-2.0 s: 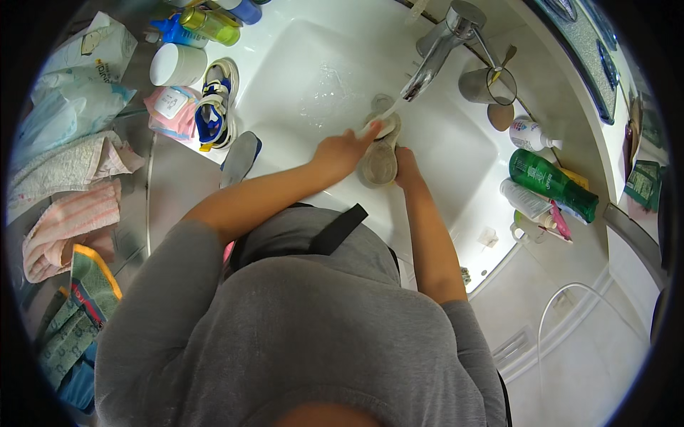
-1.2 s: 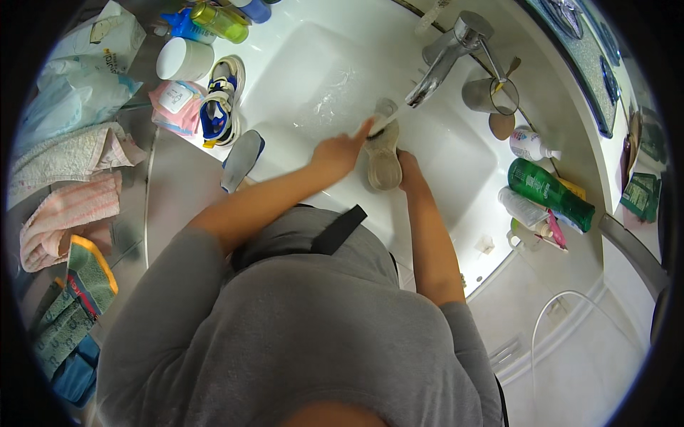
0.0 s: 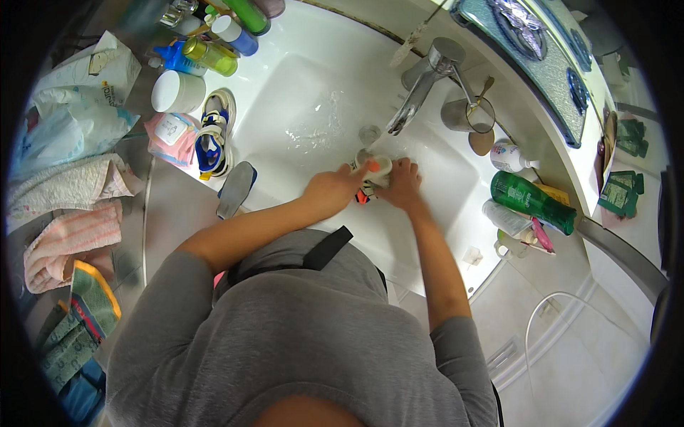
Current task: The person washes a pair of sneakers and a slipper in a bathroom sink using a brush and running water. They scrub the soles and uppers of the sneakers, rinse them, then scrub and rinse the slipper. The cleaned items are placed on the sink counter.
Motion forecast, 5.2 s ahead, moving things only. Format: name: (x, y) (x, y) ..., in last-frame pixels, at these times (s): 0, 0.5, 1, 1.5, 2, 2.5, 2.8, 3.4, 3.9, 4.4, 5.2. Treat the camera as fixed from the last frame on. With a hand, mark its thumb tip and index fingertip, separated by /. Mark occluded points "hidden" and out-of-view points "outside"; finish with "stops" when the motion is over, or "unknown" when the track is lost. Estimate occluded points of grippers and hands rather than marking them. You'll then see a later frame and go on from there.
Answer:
white and blue sneaker: (376, 177) (360, 181) (355, 177) (372, 167) (351, 164) (355, 161) (358, 157) (357, 117) (402, 178) (401, 186) (406, 179)
white scrub brush with orange grip: (370, 169) (357, 160) (335, 118) (334, 142) (373, 182) (376, 179) (375, 176) (299, 156) (307, 103) (347, 39) (360, 37)
left hand: (352, 184)/(364, 159) (334, 176)/(356, 150) (325, 130)/(333, 108) (316, 157)/(324, 130) (342, 195)/(365, 181) (352, 193)/(372, 171) (349, 193)/(360, 165) (293, 173)/(289, 157) (307, 133)/(298, 108) (360, 61)/(343, 46) (372, 145)/(378, 145)
right hand: (378, 191)/(391, 166) (354, 183)/(373, 176) (345, 190)/(374, 175) (361, 205)/(362, 185) (350, 190)/(375, 168) (358, 187)/(380, 168) (361, 178)/(384, 161) (366, 136)/(384, 124) (407, 201)/(430, 184) (406, 214)/(431, 198) (409, 205)/(433, 189)

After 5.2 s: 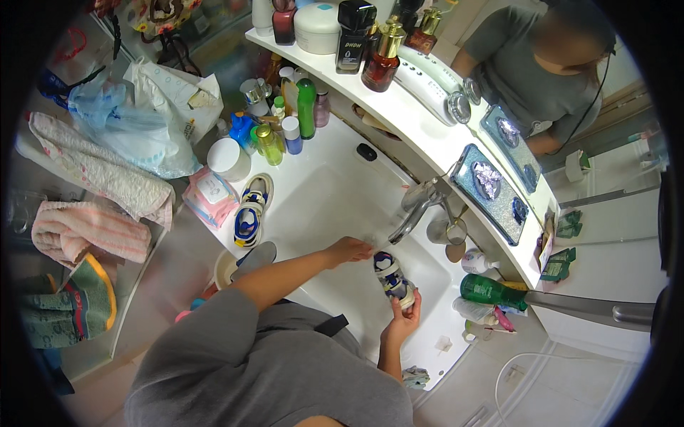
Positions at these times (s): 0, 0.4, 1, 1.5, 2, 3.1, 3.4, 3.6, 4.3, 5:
white and blue sneaker: (393, 279) (410, 286) (398, 280) (402, 281) (389, 266) (373, 250) (379, 256) (377, 263) (366, 254) (328, 218)
left hand: (369, 250)/(372, 251) (328, 207)/(330, 187) (345, 148)/(338, 126) (340, 213)/(346, 203) (373, 242)/(375, 242) (376, 238)/(365, 215) (374, 234)/(364, 228) (367, 245)/(376, 256) (371, 239)/(379, 241) (320, 233)/(321, 200)
right hand: (394, 299)/(414, 288) (411, 306)/(430, 298) (402, 298)/(418, 291) (405, 301)/(420, 295) (397, 285)/(413, 272) (383, 268)/(385, 263) (392, 265)/(395, 265) (391, 269)/(396, 270) (436, 234)/(456, 217) (396, 290)/(412, 276)

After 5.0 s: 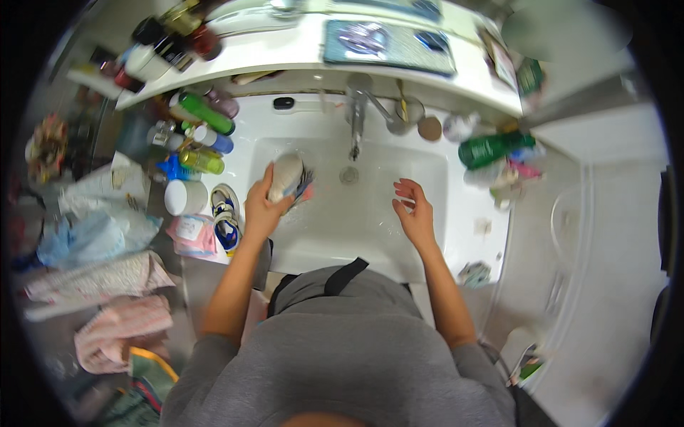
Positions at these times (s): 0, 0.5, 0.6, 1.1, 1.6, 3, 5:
white and blue sneaker: (289, 181) (266, 180) (279, 189) (298, 217) (315, 222) (356, 215) (330, 203)
left hand: (289, 199)/(273, 172) (255, 181)/(260, 170) (278, 198)/(265, 173) (286, 206)/(297, 202) (298, 208)/(319, 209) (350, 200)/(363, 206) (307, 197)/(327, 180)
right hand: (395, 202)/(402, 180) (364, 233)/(367, 214) (361, 232)/(362, 213) (340, 227)/(340, 211) (336, 218)/(333, 199) (357, 195)/(354, 199) (361, 176)/(344, 186)

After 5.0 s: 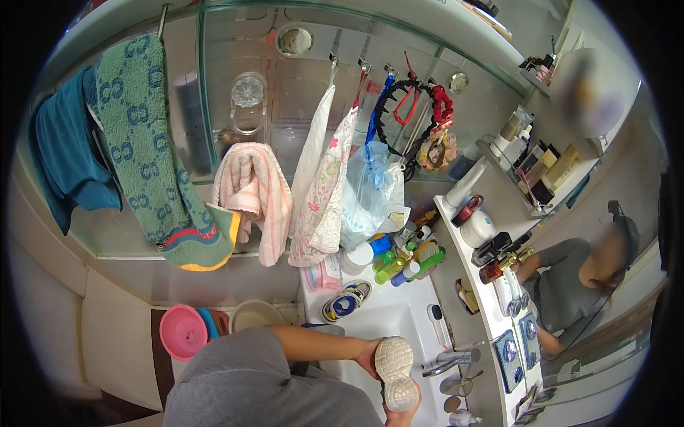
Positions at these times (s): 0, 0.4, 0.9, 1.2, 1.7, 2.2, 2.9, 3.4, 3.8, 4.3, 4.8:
white and blue sneaker: (397, 374) (406, 380) (410, 372) (409, 372) (395, 381) (394, 381) (412, 426) outside outside stops
white and blue sneaker: (346, 301) (346, 301) (346, 301) (346, 301) (346, 301) (346, 301) (353, 296) (351, 295) (364, 305) (423, 375) (428, 370)
left hand: (397, 358)/(408, 365) (411, 359)/(418, 370) (418, 348)/(423, 357) (416, 350)/(423, 357) (396, 375)/(405, 378) (391, 384)/(403, 380) (340, 310)/(349, 293) (329, 312)/(340, 300) (338, 306)/(345, 302) (383, 372)/(389, 370) (414, 339)/(424, 354)
right hand: (414, 382)/(404, 375) (423, 376)/(411, 372) (426, 383)/(417, 380) (422, 383)/(415, 379) (411, 392)/(405, 385) (410, 393)/(404, 386) (406, 426)/outside outside outside (441, 377)/(449, 366) (437, 380)/(464, 353)

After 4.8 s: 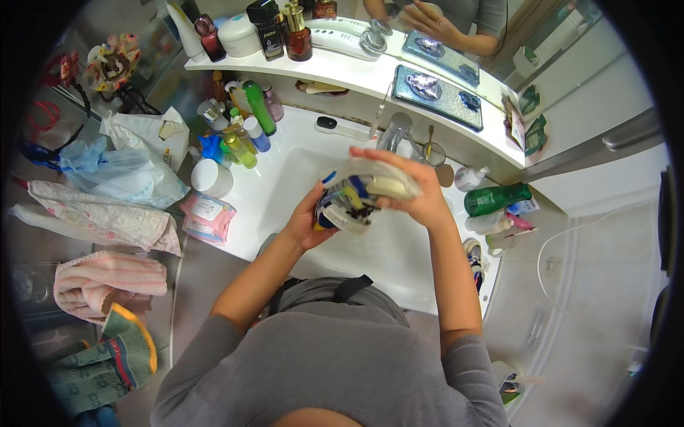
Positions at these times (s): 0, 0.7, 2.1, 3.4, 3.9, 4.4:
white and blue sneaker: (361, 195) (354, 178) (366, 249) (347, 236) (345, 235) (411, 252)
left hand: (317, 181)/(348, 179) (318, 201)/(315, 154) (339, 205)/(359, 213) (329, 213)/(342, 204) (336, 226)/(341, 220) (308, 217)/(309, 216)
right hand: (373, 203)/(365, 148) (363, 206)/(351, 202) (367, 205)/(369, 203) (377, 210)/(367, 207) (382, 216)/(379, 213) (427, 262)/(434, 257)

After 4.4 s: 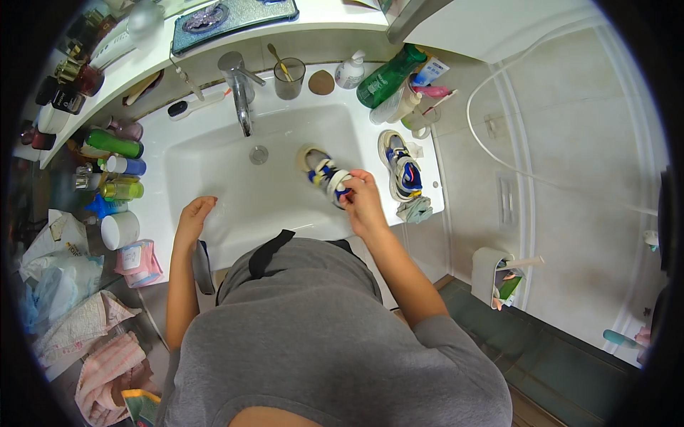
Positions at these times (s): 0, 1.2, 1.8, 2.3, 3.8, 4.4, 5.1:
white and blue sneaker: (328, 177) (372, 169) (376, 174) stops
white scrub brush with orange grip: (193, 106) (193, 106) (193, 106) (193, 106) (182, 112) (231, 186) (229, 186)
gray and blue insoles: (202, 267) (202, 263) (186, 216) (218, 209) (276, 189) (259, 189) (253, 196)
left hand: (212, 202)/(215, 201) (207, 269)/(190, 261) (197, 211)/(196, 198) (196, 182)/(205, 171) (197, 109)/(194, 126) (239, 199)/(225, 183) (240, 201)/(230, 179)
right hand: (345, 181)/(352, 171) (366, 176)/(373, 156) (211, 214)/(216, 202) (238, 215)/(245, 218) (270, 188)/(272, 181) (257, 173)/(247, 177) (253, 184)/(239, 194)

